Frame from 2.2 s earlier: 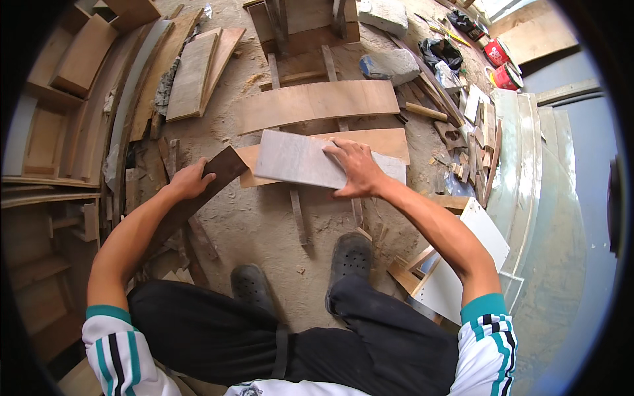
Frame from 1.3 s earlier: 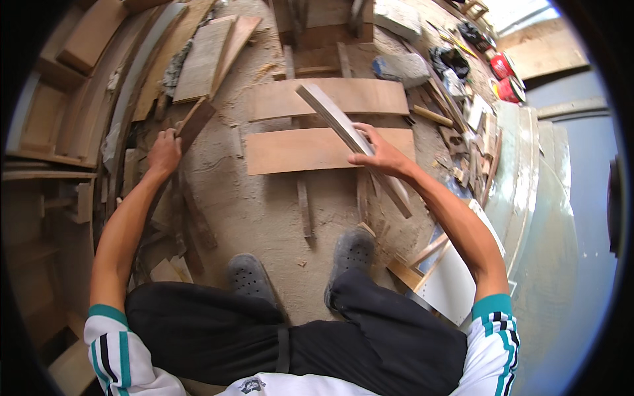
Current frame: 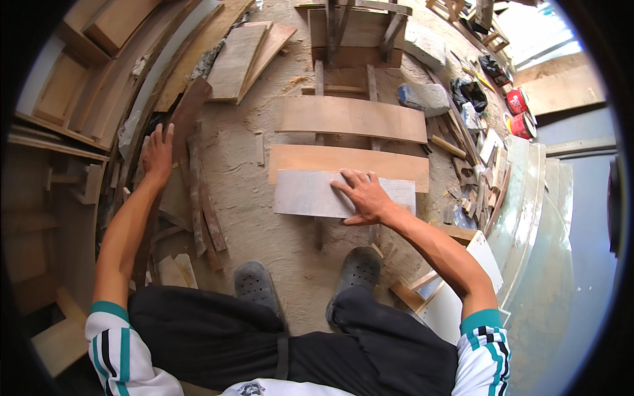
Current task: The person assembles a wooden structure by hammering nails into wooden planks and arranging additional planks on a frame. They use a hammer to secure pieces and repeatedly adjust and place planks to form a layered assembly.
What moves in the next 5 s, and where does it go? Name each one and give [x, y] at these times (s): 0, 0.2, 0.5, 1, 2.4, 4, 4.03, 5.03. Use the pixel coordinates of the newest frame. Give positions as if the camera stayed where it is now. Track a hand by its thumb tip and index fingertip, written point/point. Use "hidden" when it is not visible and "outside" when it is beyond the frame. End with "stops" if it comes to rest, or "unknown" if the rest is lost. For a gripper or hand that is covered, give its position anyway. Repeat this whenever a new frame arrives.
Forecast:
long dark brown plank: [157, 178] [161, 166] stops
short grey board: [342, 195] [344, 204] [349, 215] [340, 209] [229, 171] stops
tan plywood board: [349, 163] [349, 163] [349, 163] [349, 163] [349, 138] [409, 144] [408, 143] [382, 161]
wooden frame of two rails and a crossbar: [347, 144] [347, 144] [347, 144] [347, 144] [347, 144] [325, 140] [322, 138] [241, 77]
left hand: [165, 149]/[168, 125] [224, 161]/[229, 134] [295, 192]/[309, 156] [309, 233]/[329, 186] [241, 168]/[219, 147] [298, 161]/[282, 162] [295, 161]/[279, 162] [211, 79]/[198, 83]
right hand: [347, 222]/[334, 182] [343, 229]/[331, 190] [348, 239]/[333, 203] [339, 236]/[327, 197] [360, 162]/[351, 114] [421, 127]/[424, 151] [420, 126]/[423, 151] [394, 147]/[402, 170]

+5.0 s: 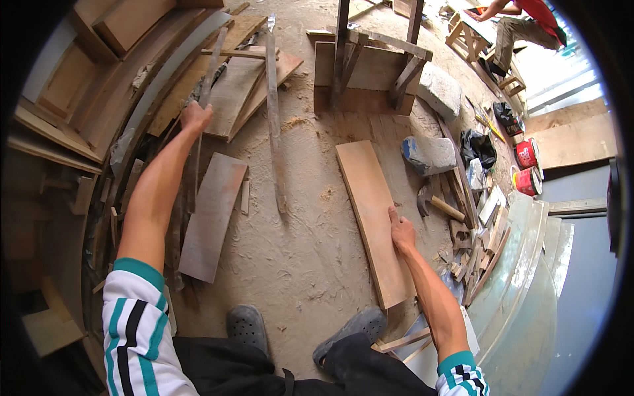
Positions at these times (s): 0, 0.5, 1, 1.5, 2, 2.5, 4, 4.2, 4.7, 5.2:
tan plywood board: [376, 220] [375, 222] [374, 221] [377, 220] [376, 221] [379, 225] [339, 203] [337, 204] [345, 201] [342, 211]
wooden frame of two rails and a crossbar: [241, 109] [244, 122] [232, 122] [235, 124] [224, 119] [205, 96] stops
left hand: [210, 107]/[197, 108] [291, 147]/[261, 133] [259, 147]/[244, 140] [219, 149]/[202, 142] [200, 122]/[189, 119] [178, 90]/[169, 82] [330, 210]/[327, 174] [336, 213]/[328, 180] [344, 210]/[331, 179] [341, 214]/[323, 186]
right hand: [391, 207]/[396, 231] [392, 210]/[395, 229] [389, 208]/[393, 224] [391, 207]/[395, 224] [391, 209]/[393, 225] [394, 210]/[395, 231] [333, 193]/[342, 185] [381, 154]/[387, 150] [446, 110]/[445, 128] [459, 104]/[454, 111]

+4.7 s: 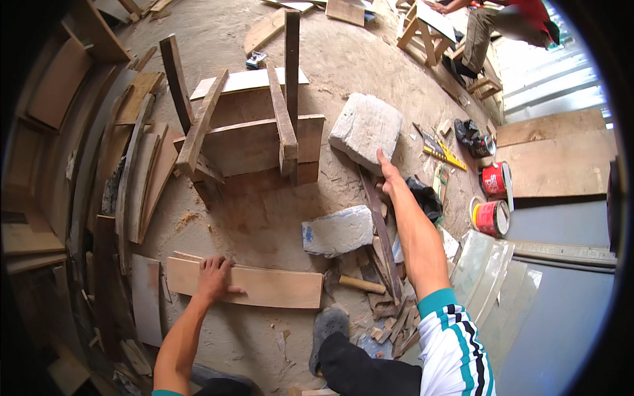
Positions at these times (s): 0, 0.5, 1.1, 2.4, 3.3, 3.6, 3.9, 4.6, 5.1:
tan plywood board: [245, 286] [241, 297] [166, 351] [169, 382] [260, 354] [254, 326] [250, 322] [259, 261] [234, 244]
tan plywood board: [245, 267] [241, 282] [152, 339] [151, 383] [244, 353] [253, 337] [260, 324] [258, 311] [262, 310]
white concrete block: [366, 131] [367, 138] [347, 235] [226, 317] stops
left hand: [244, 295]/[231, 265] [239, 302]/[222, 276] [169, 352]/[141, 341] [174, 388]/[148, 380] [248, 360]/[230, 344] [196, 340]/[177, 335] [198, 336]/[188, 329] [209, 333]/[193, 326] [213, 336]/[195, 331]
right hand: [376, 150]/[380, 164] [387, 150]/[383, 153] [374, 236]/[377, 233] [225, 342]/[198, 317] [301, 346]/[257, 340] [295, 332]/[257, 311] [293, 328]/[259, 303] [296, 278]/[270, 242] [270, 247]/[233, 223]

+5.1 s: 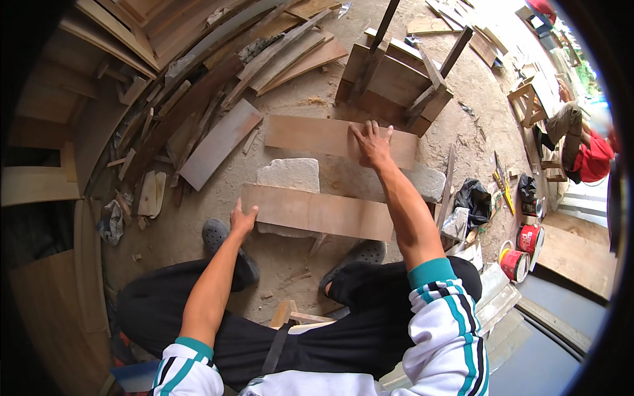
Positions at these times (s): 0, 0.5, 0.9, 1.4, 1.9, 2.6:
tan plywood board: [342, 140] [328, 134] [343, 151] [381, 145] [345, 177] [341, 194]
tan plywood board: [317, 212] [315, 213] [318, 207] [269, 179] [231, 165] [236, 182]
left hand: [256, 210]/[239, 199] [256, 209]/[240, 199] [252, 194]/[252, 197] [195, 193]/[207, 201] [192, 205]/[193, 216] [347, 218]/[329, 201]
right hand: [367, 160]/[353, 124] [350, 151]/[349, 139] [365, 149]/[361, 140] [415, 164]/[417, 154] [366, 184]/[369, 179] [342, 229]/[344, 223]

